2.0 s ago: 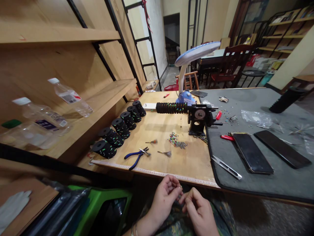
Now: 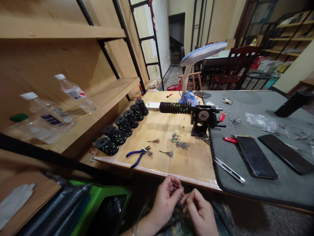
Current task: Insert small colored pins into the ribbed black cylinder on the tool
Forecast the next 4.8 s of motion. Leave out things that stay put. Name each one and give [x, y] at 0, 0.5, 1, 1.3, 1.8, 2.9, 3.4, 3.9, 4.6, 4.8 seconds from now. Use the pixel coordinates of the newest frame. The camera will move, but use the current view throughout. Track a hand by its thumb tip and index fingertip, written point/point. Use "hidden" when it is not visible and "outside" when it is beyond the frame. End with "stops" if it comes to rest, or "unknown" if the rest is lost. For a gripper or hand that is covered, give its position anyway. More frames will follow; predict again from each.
grey-tipped bundle of fine pins: [149, 153] [149, 153] [149, 153] [149, 153] [149, 153] [149, 153] [148, 158] [147, 164] [175, 194] [177, 194]
left hand: [184, 189]/[180, 186] [179, 193]/[183, 184] [183, 187]/[182, 191] [177, 180]/[175, 188] [158, 191]/[156, 197] [171, 197]/[172, 205] [144, 154]/[152, 150] [154, 164]/[155, 167] [183, 195]/[176, 201] [183, 195]/[177, 202]
right hand: [187, 196]/[185, 207] [184, 192]/[184, 199] [182, 192]/[182, 198] [182, 192]/[179, 197] [190, 164]/[185, 164] [175, 200]/[174, 208] unknown

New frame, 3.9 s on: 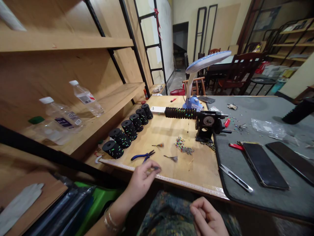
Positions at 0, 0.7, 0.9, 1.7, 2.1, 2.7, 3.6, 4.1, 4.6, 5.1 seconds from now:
grey-tipped bundle of fine pins: [153, 168] [181, 201] [182, 202] [182, 196] [181, 194] [179, 192] [180, 195] [183, 199] [183, 203] [183, 205]
left hand: [160, 168]/[160, 172] [189, 202]/[181, 209] [189, 203]/[182, 210] [188, 197]/[183, 204] [186, 195]/[181, 203] [184, 192]/[180, 200] [184, 195]/[181, 203] [185, 200]/[183, 208] [196, 217]/[188, 204] [195, 215]/[187, 208]
right hand: [193, 205]/[192, 214] [191, 199]/[191, 208] [190, 199]/[188, 207] [189, 197]/[189, 206] [188, 199]/[188, 209] [185, 201]/[189, 215] [187, 199]/[189, 212] [189, 197]/[187, 201] [193, 196]/[194, 204] [193, 195]/[194, 204]

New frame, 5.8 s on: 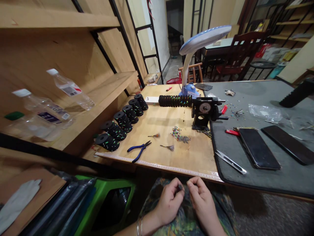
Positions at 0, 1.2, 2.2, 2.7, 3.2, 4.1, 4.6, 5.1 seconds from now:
grey-tipped bundle of fine pins: [180, 188] [175, 184] [164, 169] [173, 171] [171, 179] [168, 174] [158, 160] [151, 149]
orange-tipped bundle of fine pins: [156, 135] [156, 135] [156, 135] [156, 135] [156, 135] [156, 135] [156, 135] [162, 152]
left hand: [183, 191]/[182, 194] [180, 183]/[182, 187] [171, 168]/[173, 171] [185, 173]/[183, 177] [181, 178]/[179, 186] [175, 171]/[174, 176] [159, 145]/[157, 141] [154, 133]/[157, 134]
right hand: [188, 181]/[189, 188] [183, 186]/[184, 190] [194, 180]/[194, 187] [189, 182]/[192, 191] [209, 181]/[209, 170] [184, 179]/[185, 187] [190, 176]/[189, 183] [190, 177]/[189, 184]

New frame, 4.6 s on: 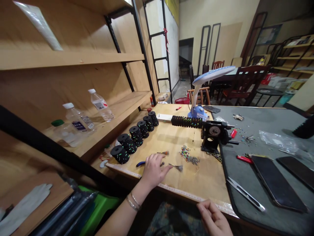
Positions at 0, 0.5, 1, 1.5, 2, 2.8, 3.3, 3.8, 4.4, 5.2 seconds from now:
grey-tipped bundle of fine pins: [167, 179] [159, 166] stops
orange-tipped bundle of fine pins: [165, 153] [171, 172] [180, 199] [188, 209] [189, 210] [187, 209] [182, 210] [181, 208] [184, 212] [184, 216]
left hand: [168, 163]/[166, 158] [163, 150]/[166, 151] [186, 203]/[180, 202] [193, 215]/[187, 215] [196, 215]/[189, 216] [197, 212]/[190, 205] [193, 211]/[188, 214] [191, 208]/[188, 213] [192, 216]/[191, 218] [191, 222]/[192, 223]
right hand: [200, 204]/[198, 212] [201, 204]/[199, 214] [199, 208]/[197, 219] [193, 209]/[193, 219] [193, 211]/[191, 217] [195, 207]/[195, 217] [194, 214]/[195, 228] [193, 218]/[194, 231] [195, 214]/[193, 222] [199, 209]/[199, 219]

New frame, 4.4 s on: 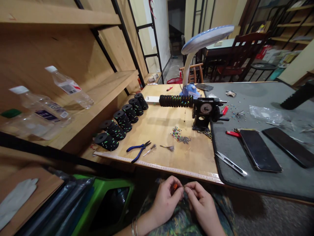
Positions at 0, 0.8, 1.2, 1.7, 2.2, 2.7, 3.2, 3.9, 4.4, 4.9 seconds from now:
orange-tipped bundle of fine pins: [175, 186] [176, 189] [174, 187] [170, 175] [159, 164] [171, 174] [171, 180] [167, 177] [148, 135] [153, 133]
left hand: [183, 188]/[181, 190] [182, 193]/[182, 193] [186, 191]/[185, 193] [178, 174]/[182, 176] [168, 166]/[167, 168] [183, 177]/[181, 181] [182, 180]/[182, 187] [176, 175]/[175, 182] [146, 136]/[149, 137] [153, 148]/[155, 145]
right hand: [185, 186]/[184, 192] [189, 182]/[189, 190] [186, 185]/[186, 191] [185, 193]/[186, 201] [191, 188]/[192, 197] [189, 187]/[190, 198] [197, 187]/[194, 172] [185, 186]/[187, 195] [189, 183]/[188, 191] [188, 183]/[188, 192]

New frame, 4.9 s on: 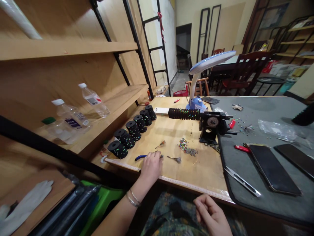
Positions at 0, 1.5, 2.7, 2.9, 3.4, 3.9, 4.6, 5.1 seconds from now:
grey-tipped bundle of fine pins: [161, 156] [188, 206] [182, 201] [182, 201] [182, 201] [186, 203] [184, 203] [185, 206]
left hand: [160, 158]/[162, 156] [193, 208]/[186, 209] [192, 203]/[188, 205] [192, 204]/[188, 205] [192, 204]/[187, 205] [191, 208]/[189, 210] [193, 203]/[189, 208] [195, 217]/[190, 210]
right hand: [196, 199]/[195, 209] [192, 204]/[194, 213] [191, 206]/[195, 220] [190, 206]/[194, 220] [189, 206]/[194, 219] [191, 203]/[192, 210] [193, 202]/[195, 212] [197, 199]/[198, 207]

